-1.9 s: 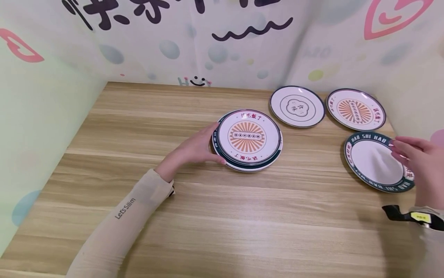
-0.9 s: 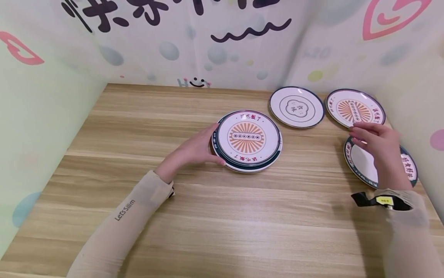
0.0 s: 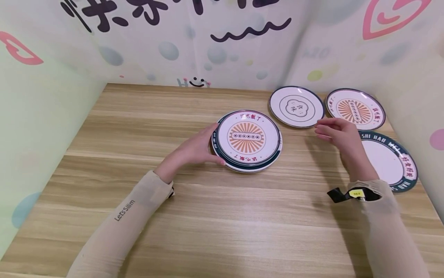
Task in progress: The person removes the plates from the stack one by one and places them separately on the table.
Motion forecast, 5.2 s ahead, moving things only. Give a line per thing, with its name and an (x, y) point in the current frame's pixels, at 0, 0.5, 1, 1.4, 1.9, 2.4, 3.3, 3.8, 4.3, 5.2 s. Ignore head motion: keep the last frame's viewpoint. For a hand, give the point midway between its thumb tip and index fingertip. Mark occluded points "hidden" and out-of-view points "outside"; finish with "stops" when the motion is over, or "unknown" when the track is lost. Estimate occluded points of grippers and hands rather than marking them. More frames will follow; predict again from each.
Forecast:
white plate with orange sunburst: (246, 137) (246, 137) (246, 137) (246, 137) (248, 137) (254, 138) (288, 137) (309, 143) (320, 150) (313, 157)
right hand: (316, 124) (300, 127) (285, 130) (277, 132) (276, 132) (281, 128) (317, 125) (336, 133) (348, 142) (340, 148)

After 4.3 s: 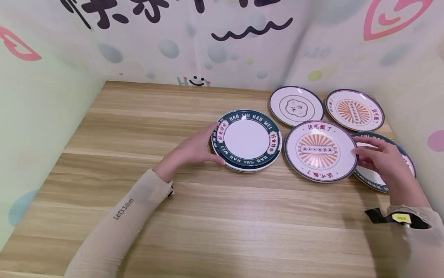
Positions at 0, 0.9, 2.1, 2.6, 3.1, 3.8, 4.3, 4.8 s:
white plate with orange sunburst: (320, 151) (312, 158) stops
right hand: (348, 143) (339, 149) (338, 145) (333, 133) (311, 128) (289, 131) (275, 136) (272, 140)

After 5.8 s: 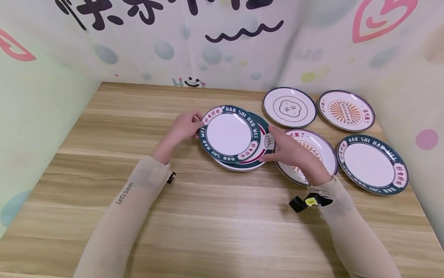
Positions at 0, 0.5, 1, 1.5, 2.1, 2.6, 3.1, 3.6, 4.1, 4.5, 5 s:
small plate with green lettered rim: (230, 134) (212, 107) (194, 98) (185, 97) (184, 101) stops
left hand: (204, 123) (183, 109) (168, 103) (160, 103) (161, 106) (162, 106) (161, 107) (159, 108) (166, 109) (177, 112) (189, 117)

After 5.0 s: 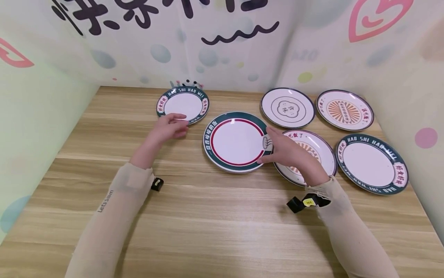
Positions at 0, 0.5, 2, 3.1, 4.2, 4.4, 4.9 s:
green-rimmed plate with red ring: (237, 141) (237, 141) (233, 137) (200, 118) (140, 99) (132, 100) (120, 104)
left hand: (187, 120) (198, 125) (203, 124) (169, 111) (113, 111) (107, 113) (99, 118)

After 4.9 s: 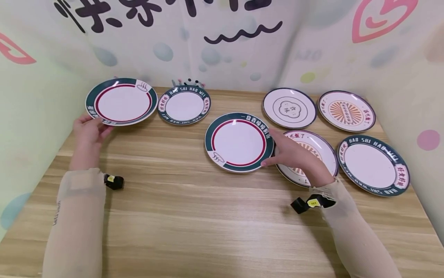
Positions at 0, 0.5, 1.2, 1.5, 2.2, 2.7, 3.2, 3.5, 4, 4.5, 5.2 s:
left hand: (101, 116) (101, 119) (106, 119) (100, 117) (108, 110) (121, 109) (138, 111) (151, 113) (172, 118) (186, 122) (198, 129)

